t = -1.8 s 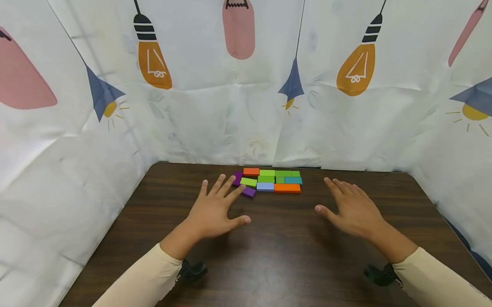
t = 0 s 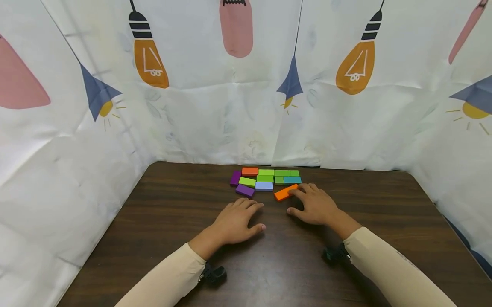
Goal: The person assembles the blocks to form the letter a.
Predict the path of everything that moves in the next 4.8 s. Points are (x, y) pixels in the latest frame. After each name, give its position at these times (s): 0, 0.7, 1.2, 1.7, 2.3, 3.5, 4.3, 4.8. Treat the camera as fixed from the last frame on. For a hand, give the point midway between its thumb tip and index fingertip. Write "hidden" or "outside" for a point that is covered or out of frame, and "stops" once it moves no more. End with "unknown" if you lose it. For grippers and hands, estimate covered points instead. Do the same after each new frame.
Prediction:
small green square block: (279, 180) (279, 180) (279, 180) (279, 180) (279, 180) (278, 181) (285, 179) (304, 196)
left hand: (257, 217) (266, 217) (273, 216) (280, 218) stops
right hand: (281, 202) (283, 208) (281, 205) (281, 205) (283, 196) (269, 185) (278, 182) (296, 198)

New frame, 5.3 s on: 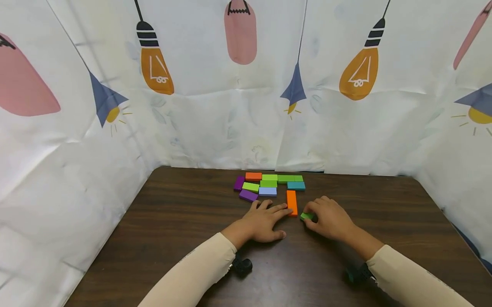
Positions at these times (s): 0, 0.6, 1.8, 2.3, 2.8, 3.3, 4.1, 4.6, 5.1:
small green square block: (306, 217) (297, 221) (293, 219) stops
light blue block: (268, 192) (268, 192) (268, 192) (268, 192) (268, 192) (268, 192) (271, 191) (275, 191) (278, 191)
right hand: (299, 221) (292, 227) (287, 217) stops

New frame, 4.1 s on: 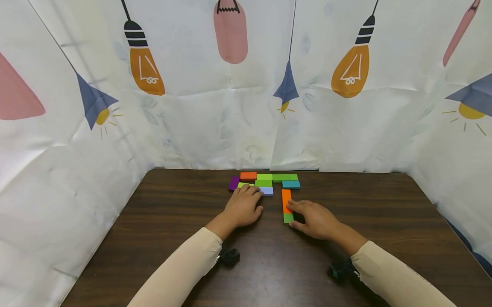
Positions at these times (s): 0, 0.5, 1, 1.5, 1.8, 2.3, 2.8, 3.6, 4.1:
green rectangular block: (264, 183) (264, 183) (264, 183) (264, 183) (264, 183) (265, 182) (261, 182) (253, 184) (256, 186)
lime green block: (244, 184) (244, 184) (244, 184) (244, 184) (244, 184) hidden hidden hidden (235, 184)
dark purple block: (234, 184) (234, 184) (234, 184) (234, 184) (234, 184) (234, 184) (231, 181) (223, 182) (224, 183)
left hand: (256, 201) (259, 200) (263, 201) (265, 201) (261, 197) (255, 192) (252, 192) (245, 196) (248, 197)

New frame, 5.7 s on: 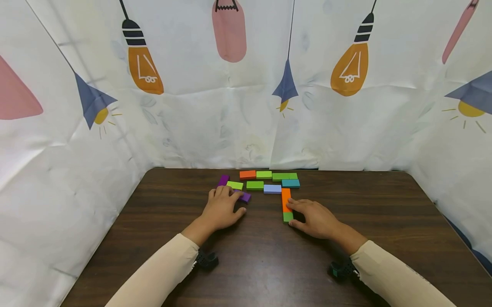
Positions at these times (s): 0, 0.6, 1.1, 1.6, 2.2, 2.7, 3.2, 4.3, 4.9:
violet block: (243, 196) (244, 201) (245, 202) (252, 210) (268, 224) (278, 231) (283, 235) (288, 235) (290, 234)
left hand: (237, 203) (238, 208) (236, 209) (242, 215) (258, 229) (268, 237) (273, 241) (279, 241) (280, 240)

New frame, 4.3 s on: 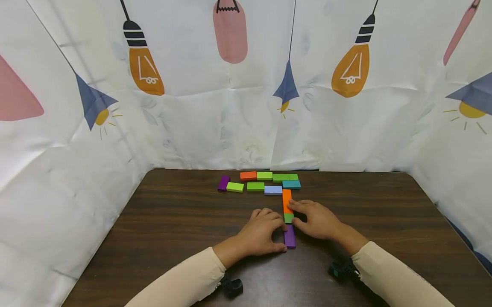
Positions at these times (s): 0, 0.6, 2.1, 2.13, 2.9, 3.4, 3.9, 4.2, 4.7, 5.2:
lime green block: (235, 187) (235, 187) (235, 187) (235, 187) (238, 187) (238, 187) (237, 194) (236, 198) (244, 203) (255, 208)
left hand: (280, 243) (281, 241) (260, 219) (258, 217) (231, 194) (229, 194) (228, 199) (227, 201) (237, 207) (247, 212)

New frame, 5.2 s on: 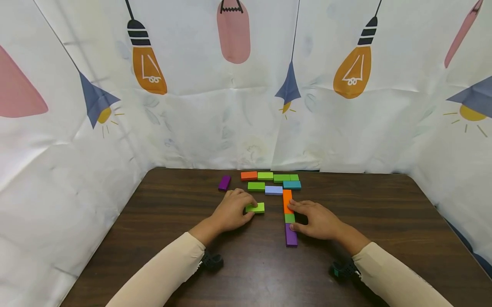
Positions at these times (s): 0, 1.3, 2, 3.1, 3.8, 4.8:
lime green block: (256, 208) (272, 218) stops
left hand: (248, 212) (265, 221) (268, 223) (259, 211) (235, 201) (218, 195)

